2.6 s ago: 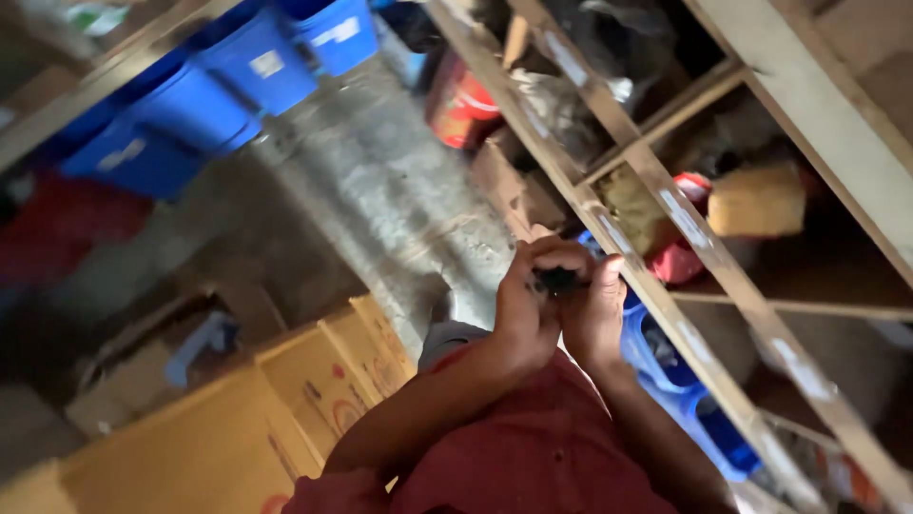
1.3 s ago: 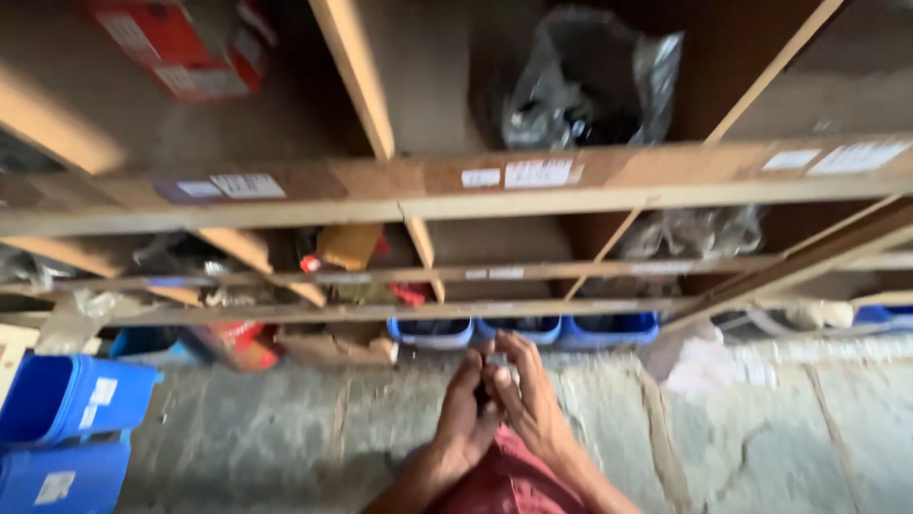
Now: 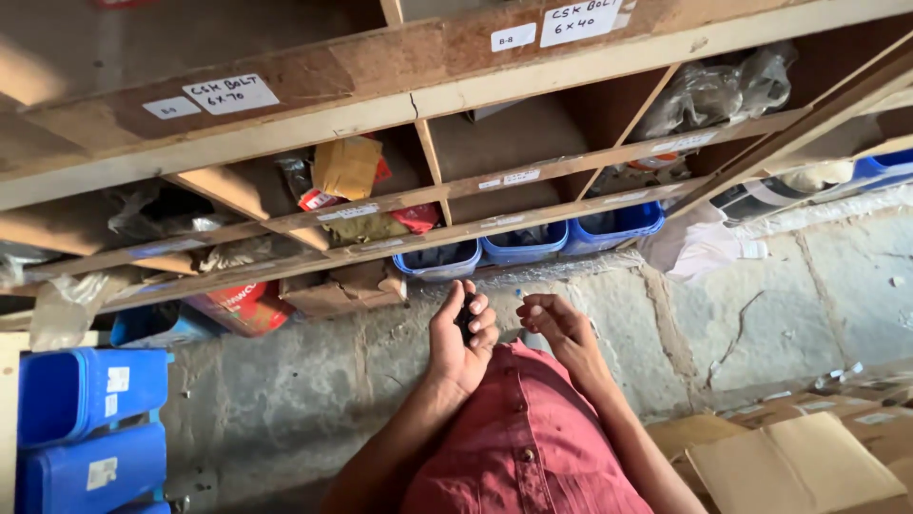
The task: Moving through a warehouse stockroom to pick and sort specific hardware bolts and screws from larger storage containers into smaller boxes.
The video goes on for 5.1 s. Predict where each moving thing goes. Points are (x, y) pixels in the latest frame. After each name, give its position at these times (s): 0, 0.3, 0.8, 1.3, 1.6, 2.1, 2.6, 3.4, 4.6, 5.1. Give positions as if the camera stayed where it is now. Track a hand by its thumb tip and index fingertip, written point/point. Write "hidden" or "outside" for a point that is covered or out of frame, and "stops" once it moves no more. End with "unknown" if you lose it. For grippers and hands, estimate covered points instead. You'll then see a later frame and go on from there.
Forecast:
handful of black bolts: (465, 317) (474, 327) (476, 342) (463, 332) (426, 333) (395, 362) (443, 299) (466, 316) (463, 326) (467, 328)
single black bolt: hidden hidden hidden hidden hidden hidden (492, 260) (499, 306) (491, 309) (489, 313)
left hand: (455, 284)/(466, 291) (465, 296)/(479, 299) (474, 312)/(485, 324) (461, 304)/(471, 311) (409, 307)/(428, 301) (369, 348)/(386, 325) (417, 276)/(440, 247) (443, 290)/(475, 256) (445, 297)/(484, 267) (450, 300)/(491, 273)
right hand: (535, 310)/(525, 303) (528, 329)/(522, 320) (525, 354)/(516, 344) (522, 308)/(518, 299) (509, 131)/(503, 112) (488, 89)/(491, 78) (498, 276)/(503, 260) (507, 330)/(512, 307) (502, 334)/(505, 316) (503, 335)/(501, 319)

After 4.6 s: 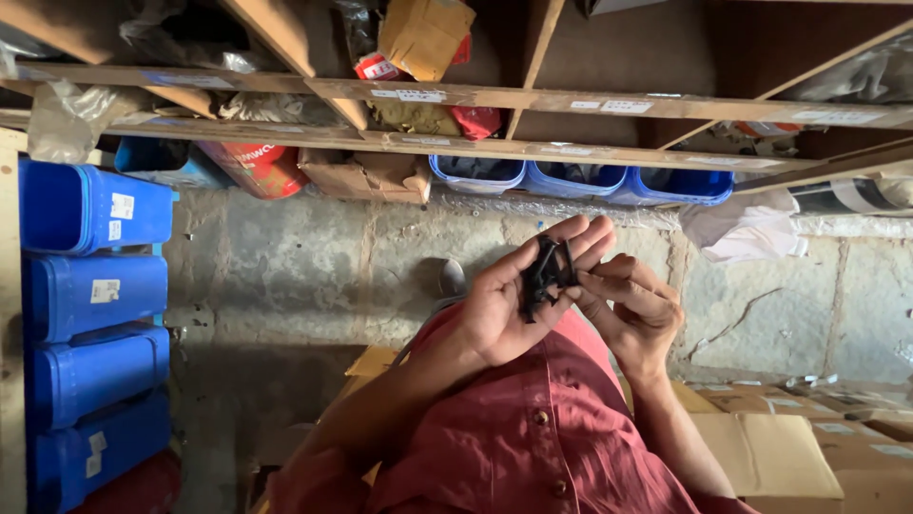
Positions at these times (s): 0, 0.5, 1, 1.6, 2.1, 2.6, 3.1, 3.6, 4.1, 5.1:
handful of black bolts: (541, 277) (542, 280) (536, 256) hidden hidden hidden hidden hidden hidden hidden
left hand: (530, 241)/(584, 218) (533, 244)/(585, 225) (533, 220)/(560, 215) outside (644, 151)/(650, 158) (652, 220)/(656, 225) (692, 334)/(690, 340) (701, 355)/(699, 360) (754, 362)/(754, 365) outside
right hand: (571, 292)/(584, 276) (571, 293)/(577, 277) (580, 282)/(586, 258) (701, 306)/(709, 293) (726, 287)/(738, 270) (644, 364)/(660, 359) (678, 479)/(694, 488) outside outside outside

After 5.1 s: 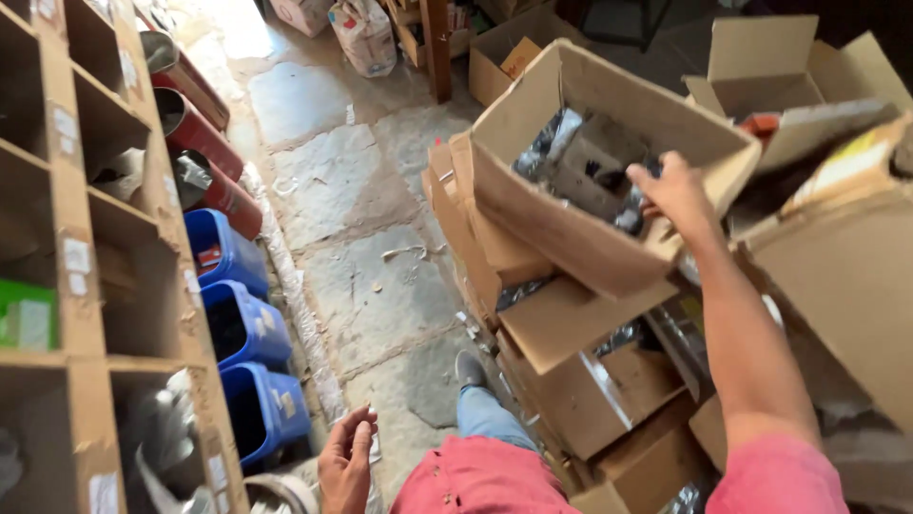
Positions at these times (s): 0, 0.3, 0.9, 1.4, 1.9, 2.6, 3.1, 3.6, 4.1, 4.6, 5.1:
small open cardboard box: (599, 171) (599, 184) (592, 154) (575, 138) (604, 135) (634, 153) (670, 346) outside outside outside outside
pile of black bolts: (606, 177) (597, 191) (579, 176) (555, 166) (582, 153) (573, 183) (584, 302) outside outside outside outside
left hand: (366, 427)/(367, 410) (392, 328)/(392, 314) (553, 157)/(559, 153) (508, 118)/(560, 136) (533, 140)/(574, 134) (543, 142)/(586, 142) (566, 249)/(588, 265) outside outside outside outside
right hand: (632, 169)/(653, 165) (623, 197)/(628, 194) (644, 167)/(676, 127) (580, 181)/(606, 167) (548, 162)/(619, 157) (576, 192)/(639, 197) (580, 348)/(629, 381) outside outside outside outside

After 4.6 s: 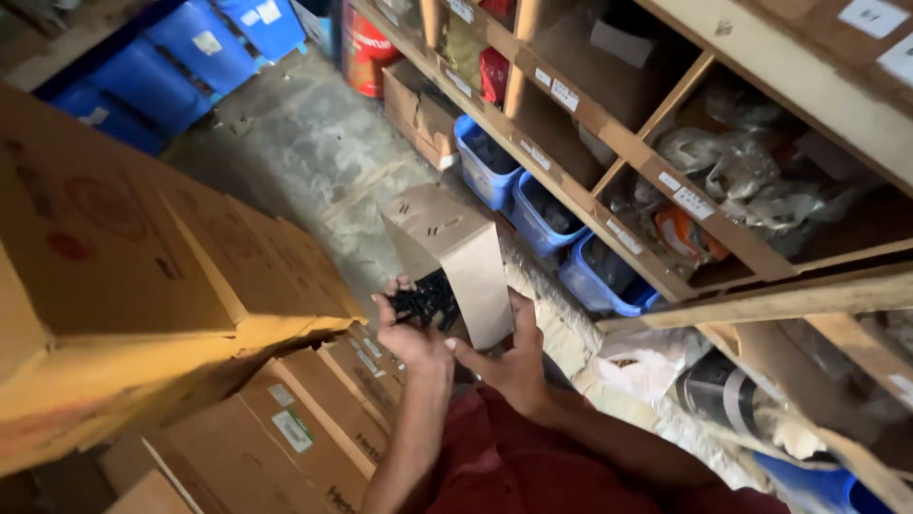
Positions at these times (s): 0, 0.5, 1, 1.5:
small open cardboard box: (452, 261) (357, 152) (344, 33) outside
pile of black bolts: (424, 301) (339, 214) (326, 107) hidden
left hand: (372, 298)/(392, 288) (300, 201)/(318, 199) (300, 88)/(325, 78) (393, 36)/(440, 51)
right hand: (454, 340)/(497, 285) (355, 221)/(397, 176) (332, 92)/(384, 66) (367, 48)/(413, 5)

